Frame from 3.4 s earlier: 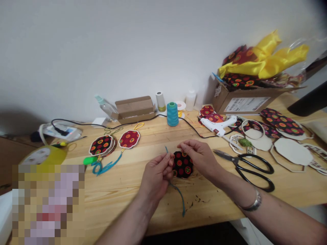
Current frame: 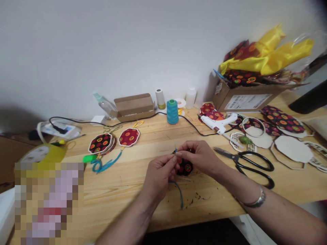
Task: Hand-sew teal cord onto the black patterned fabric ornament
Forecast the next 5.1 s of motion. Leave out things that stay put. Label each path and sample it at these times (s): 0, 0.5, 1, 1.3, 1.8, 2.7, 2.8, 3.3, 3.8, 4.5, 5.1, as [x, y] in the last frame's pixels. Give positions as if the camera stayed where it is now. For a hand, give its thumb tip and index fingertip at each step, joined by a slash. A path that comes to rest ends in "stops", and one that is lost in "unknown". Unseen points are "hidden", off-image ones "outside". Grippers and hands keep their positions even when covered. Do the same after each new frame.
teal cord: [175, 182] [176, 183] [176, 183] [177, 184] [174, 185] [198, 133] [197, 131] [180, 146] [174, 166] [175, 177] [175, 173]
left hand: [179, 156]/[181, 163] [181, 157]/[182, 166] [179, 157]/[182, 165] [181, 159]/[184, 165] [180, 157]/[184, 162] [162, 149]/[162, 143] [162, 150]/[162, 143] [174, 153]/[184, 160] [177, 154]/[181, 156] [174, 153]/[178, 155] [169, 151]/[166, 142]
right hand: [177, 153]/[177, 155] [178, 151]/[180, 155] [178, 155]/[174, 156] [178, 157]/[179, 161] [183, 144]/[180, 150] [214, 117]/[217, 124] [215, 116]/[217, 125] [182, 164]/[179, 168] [178, 190]/[177, 198] [183, 227]/[183, 229] [194, 187]/[197, 189]

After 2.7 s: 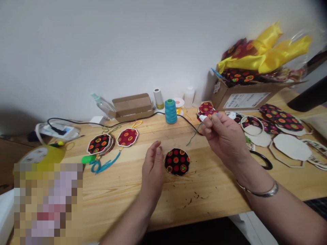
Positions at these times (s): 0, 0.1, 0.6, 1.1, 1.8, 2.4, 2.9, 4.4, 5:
teal cord: [196, 132] [194, 131] [178, 145] [172, 166] [173, 177] [173, 173] [181, 145] [173, 178] [173, 182]
left hand: [160, 149]/[160, 142] [161, 150]/[160, 142] [172, 153]/[182, 160] [175, 154]/[179, 156] [172, 153]/[177, 154] [167, 151]/[164, 142] [178, 159]/[185, 168] [176, 156]/[180, 152] [176, 152]/[180, 154]
right hand: [211, 116]/[214, 123] [212, 115]/[214, 124] [180, 163]/[177, 168] [176, 190]/[175, 197] [181, 227]/[181, 228] [190, 186]/[193, 189] [183, 159]/[181, 163] [180, 213]/[176, 219] [183, 220]/[181, 224]

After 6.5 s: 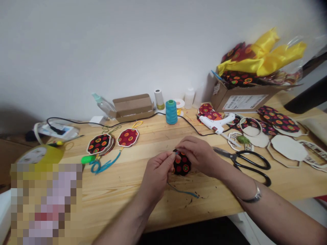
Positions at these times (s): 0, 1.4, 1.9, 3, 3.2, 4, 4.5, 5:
black-handled scissors: [242, 162] [233, 160] [208, 171] [200, 164] [203, 166] [225, 162] [239, 159] [239, 159]
left hand: [176, 154]/[180, 159] [171, 151]/[176, 155] [168, 149]/[174, 152] [174, 151]/[178, 156] [167, 148]/[170, 151] [146, 142]/[171, 142] [150, 145]/[174, 141] [158, 145]/[176, 141]
right hand: [181, 149]/[176, 151] [235, 166]/[234, 155] [198, 174]/[201, 181] [190, 169]/[203, 174] [194, 174]/[208, 178] unknown

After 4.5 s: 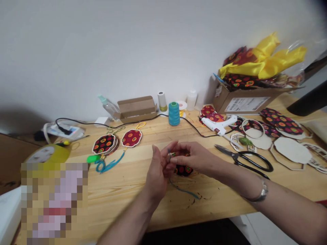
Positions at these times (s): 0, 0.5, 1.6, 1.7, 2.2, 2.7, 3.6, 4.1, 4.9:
teal cord: [177, 188] [179, 189] [180, 189] [180, 189] [177, 183] [176, 183] [174, 184] [174, 182] [178, 177]
left hand: [154, 145]/[177, 141] [162, 145]/[179, 142] [181, 154]/[182, 160] [181, 154]/[181, 159] [172, 150]/[172, 152] [173, 150]/[173, 152] [171, 150]/[171, 153] [170, 148]/[171, 150] [169, 148]/[171, 148]
right hand: [171, 160]/[167, 156] [172, 156]/[174, 160] [177, 151]/[180, 152] [179, 148]/[182, 149] [184, 144]/[180, 147] [182, 148]/[181, 150] [204, 3]/[211, 17] [180, 125]/[182, 132] [180, 150]/[177, 153]

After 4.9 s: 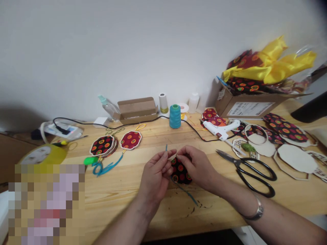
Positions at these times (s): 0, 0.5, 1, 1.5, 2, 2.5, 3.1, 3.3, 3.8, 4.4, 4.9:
left hand: [170, 153]/[172, 153] [176, 155]/[176, 160] [173, 154]/[177, 154] [172, 153]/[175, 152] [171, 153]/[175, 153] [172, 153]/[175, 153] [174, 154]/[176, 157] [176, 156]/[179, 158] [179, 158]/[181, 159] [179, 159]/[182, 160] [181, 160]/[186, 161]
right hand: [181, 155]/[178, 158] [180, 157]/[178, 162] [177, 166]/[173, 169] [176, 167]/[173, 169] [176, 167]/[173, 169] [176, 167]/[174, 170] [178, 155]/[177, 150] [177, 158]/[175, 154] [177, 159]/[177, 157] [178, 158]/[179, 158] [183, 149]/[184, 152]

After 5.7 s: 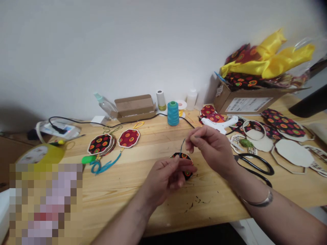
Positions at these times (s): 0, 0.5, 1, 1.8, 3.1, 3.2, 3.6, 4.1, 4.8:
teal cord: [182, 145] [175, 152] [176, 171] [177, 190] [169, 191] [169, 193] [173, 194] [177, 194] [179, 194]
left hand: [180, 157]/[191, 163] [179, 157]/[182, 160] [176, 155]/[178, 156] [177, 155]/[179, 159] [172, 154]/[175, 160] [172, 154]/[175, 160] [177, 156]/[179, 160] [182, 158]/[183, 167] [180, 157]/[183, 163]
right hand: [193, 139]/[195, 142] [183, 178]/[182, 185] [187, 207]/[189, 214] [185, 195]/[183, 196] [183, 31]/[185, 20] [209, 7]/outside [201, 135]/[203, 140] [174, 157]/[169, 153] [177, 153]/[178, 157]

